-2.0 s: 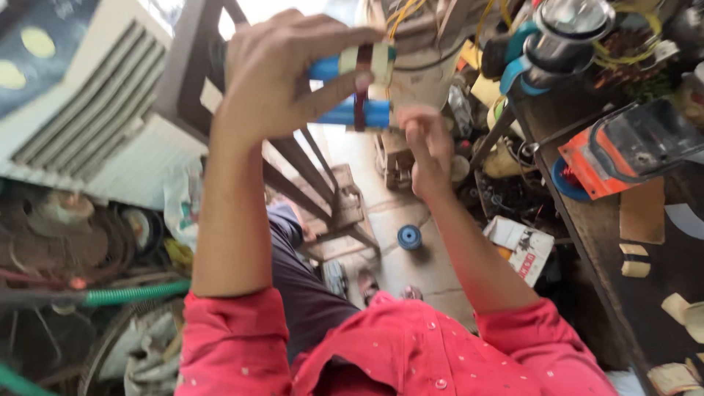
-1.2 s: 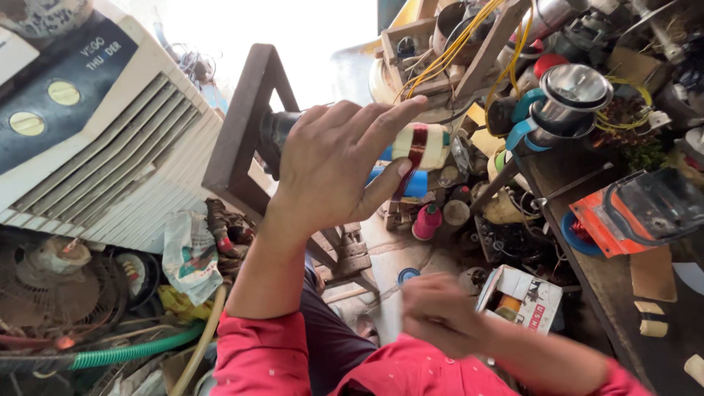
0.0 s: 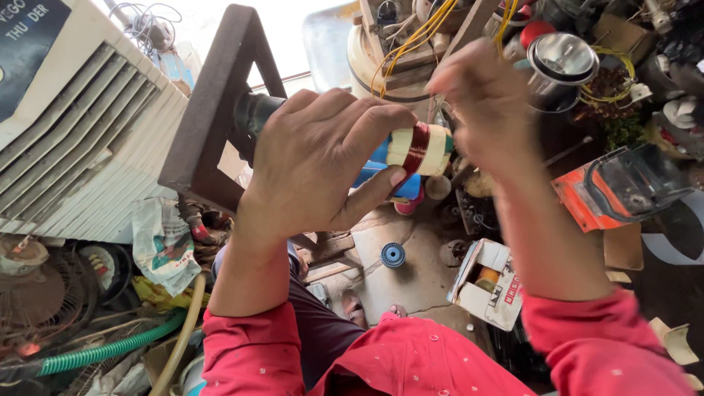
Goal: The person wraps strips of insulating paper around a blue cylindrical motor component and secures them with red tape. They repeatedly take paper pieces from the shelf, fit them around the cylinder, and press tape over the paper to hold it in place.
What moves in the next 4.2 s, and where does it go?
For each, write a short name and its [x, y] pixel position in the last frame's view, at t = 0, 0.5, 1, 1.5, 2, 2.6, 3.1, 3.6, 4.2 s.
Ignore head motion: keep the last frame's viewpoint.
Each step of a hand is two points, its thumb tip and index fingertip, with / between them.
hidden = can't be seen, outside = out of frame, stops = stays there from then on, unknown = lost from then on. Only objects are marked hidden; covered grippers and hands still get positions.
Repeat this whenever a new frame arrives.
red copper wire coil on a paper-wrapped blue cylinder: [417, 148] [408, 140] [399, 149] [404, 155] [408, 155] [415, 164] [409, 160] [407, 159] [396, 145]
left hand: [409, 167]/[399, 114] [388, 163]/[388, 103] [389, 170]/[386, 112] [392, 183]/[398, 124] [390, 184]/[400, 122] [392, 192]/[407, 128] [383, 192]/[401, 123] [373, 180]/[396, 121] [370, 169]/[389, 100]
right hand: [431, 140]/[451, 122] [412, 134]/[418, 124] [385, 182]/[395, 167] [374, 216]/[376, 210] [378, 240]/[382, 243] [435, 148]/[434, 159] [437, 142]/[438, 137] [395, 167]/[404, 157] [374, 227]/[377, 232]

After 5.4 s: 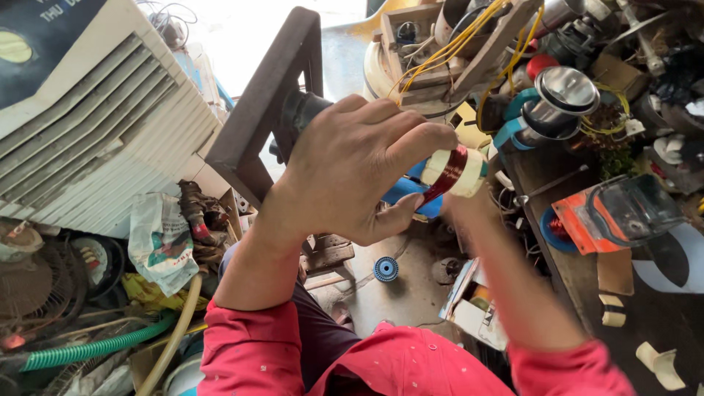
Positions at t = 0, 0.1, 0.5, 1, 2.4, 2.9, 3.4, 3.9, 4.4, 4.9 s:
red copper wire coil on a paper-wrapped blue cylinder: [452, 169] [448, 167] [437, 170] [438, 172] [440, 162] [440, 161] [422, 165] stops
left hand: [411, 199]/[442, 136] [412, 194]/[437, 135] [403, 197]/[423, 140] [410, 201]/[429, 136] [414, 197]/[437, 125] [415, 195]/[432, 128] [399, 197]/[414, 133] [391, 198]/[413, 129] [395, 199]/[417, 127] [393, 196]/[415, 133]
right hand: [451, 151]/[441, 153] [410, 230]/[407, 216] [407, 196]/[414, 181] [405, 218]/[427, 199] [394, 234]/[394, 223] [391, 247]/[393, 249] [411, 253]/[422, 260] [428, 233]/[434, 237] [458, 178]/[456, 192] [441, 174]/[442, 178]

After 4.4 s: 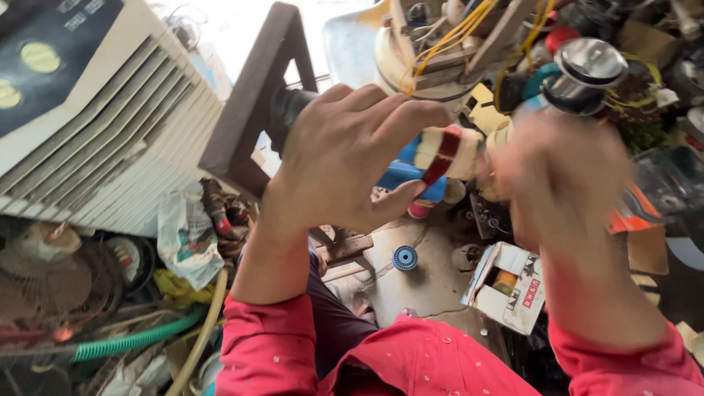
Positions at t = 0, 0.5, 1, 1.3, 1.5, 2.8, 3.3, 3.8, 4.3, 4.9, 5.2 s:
right hand: [481, 162]/[479, 177] [463, 159]/[464, 164] [449, 160]/[454, 142] [457, 191]/[464, 200] [428, 157]/[433, 144] [456, 136]/[462, 141] [452, 136]/[464, 128] [440, 162]/[443, 142] [420, 184]/[426, 158] [408, 233]/[403, 229] [444, 149]/[447, 143]

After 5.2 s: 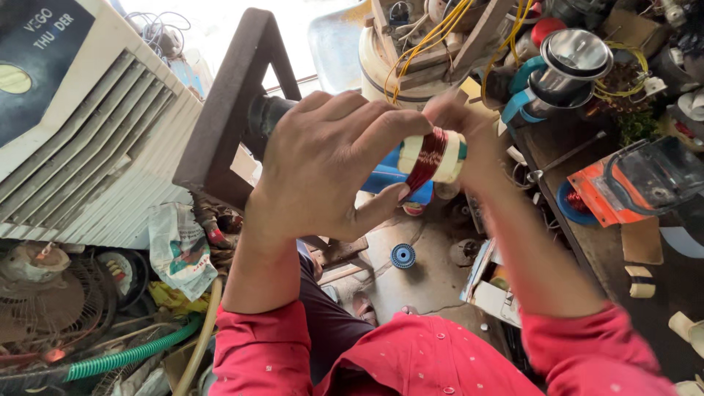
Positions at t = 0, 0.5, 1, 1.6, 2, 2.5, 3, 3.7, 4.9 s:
red copper wire coil on a paper-wrapped blue cylinder: [430, 155] [440, 159] [426, 154] [434, 150] [435, 154] [436, 152] [434, 139] [420, 150] [425, 142]
left hand: [403, 194]/[418, 119] [408, 197]/[426, 125] [410, 187]/[416, 121] [409, 184]/[422, 115] [407, 189]/[425, 117] [405, 183]/[426, 112] [407, 177]/[422, 101] [387, 173]/[389, 119] [403, 170]/[412, 106]
right hand: [425, 148]/[428, 142] [414, 155]/[421, 138] [404, 179]/[408, 158] [397, 243]/[393, 243] [399, 213]/[408, 180] [390, 226]/[384, 217] [399, 238]/[400, 225] [436, 133]/[441, 139] [386, 212]/[384, 191]

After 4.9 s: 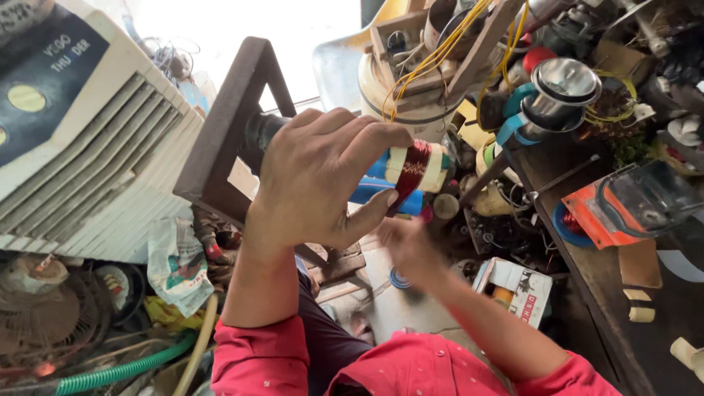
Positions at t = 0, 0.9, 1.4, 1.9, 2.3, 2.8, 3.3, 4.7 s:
red copper wire coil on a paper-wrapped blue cylinder: [414, 167] [415, 169] [415, 170] [414, 173] [406, 153] [421, 160] [418, 162] [425, 171]
left hand: [394, 192]/[402, 134] [388, 199]/[400, 138] [393, 206]/[400, 136] [382, 203]/[401, 139] [395, 178]/[400, 116] [397, 189]/[406, 127] [405, 190]/[402, 130] [391, 192]/[405, 139]
right hand: [381, 231]/[379, 211] [396, 200]/[406, 164] [389, 212]/[395, 184] [379, 230]/[375, 217] [399, 190]/[400, 179] [399, 208]/[412, 178] [396, 223]/[392, 204] [412, 181]/[427, 143]

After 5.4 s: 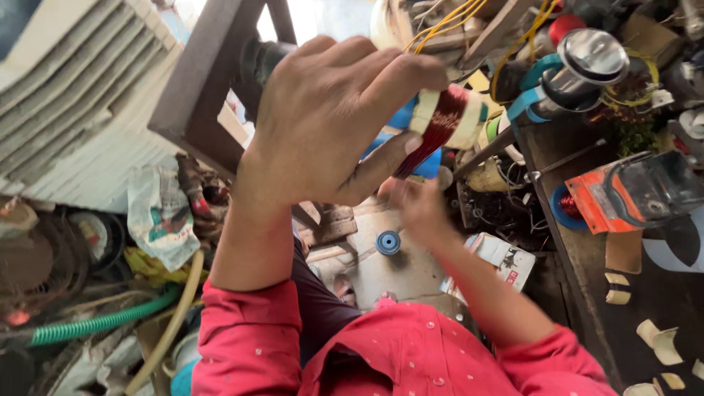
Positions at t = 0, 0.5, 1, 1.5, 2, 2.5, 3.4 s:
red copper wire coil on a paper-wrapped blue cylinder: [445, 118] [454, 122] [453, 118] [459, 116] [465, 121] [462, 122] [452, 127]
left hand: [409, 141]/[428, 73] [410, 141]/[430, 82] [417, 141]/[436, 75] [440, 137]/[450, 73] [444, 142]/[453, 83] [443, 146]/[442, 88] [426, 158]/[439, 88]
right hand: [398, 170]/[401, 156] [383, 178]/[379, 194] [393, 191]/[397, 183] [397, 217]/[406, 176] [407, 232]/[423, 228] [401, 230]/[415, 230] [439, 242]/[451, 243]

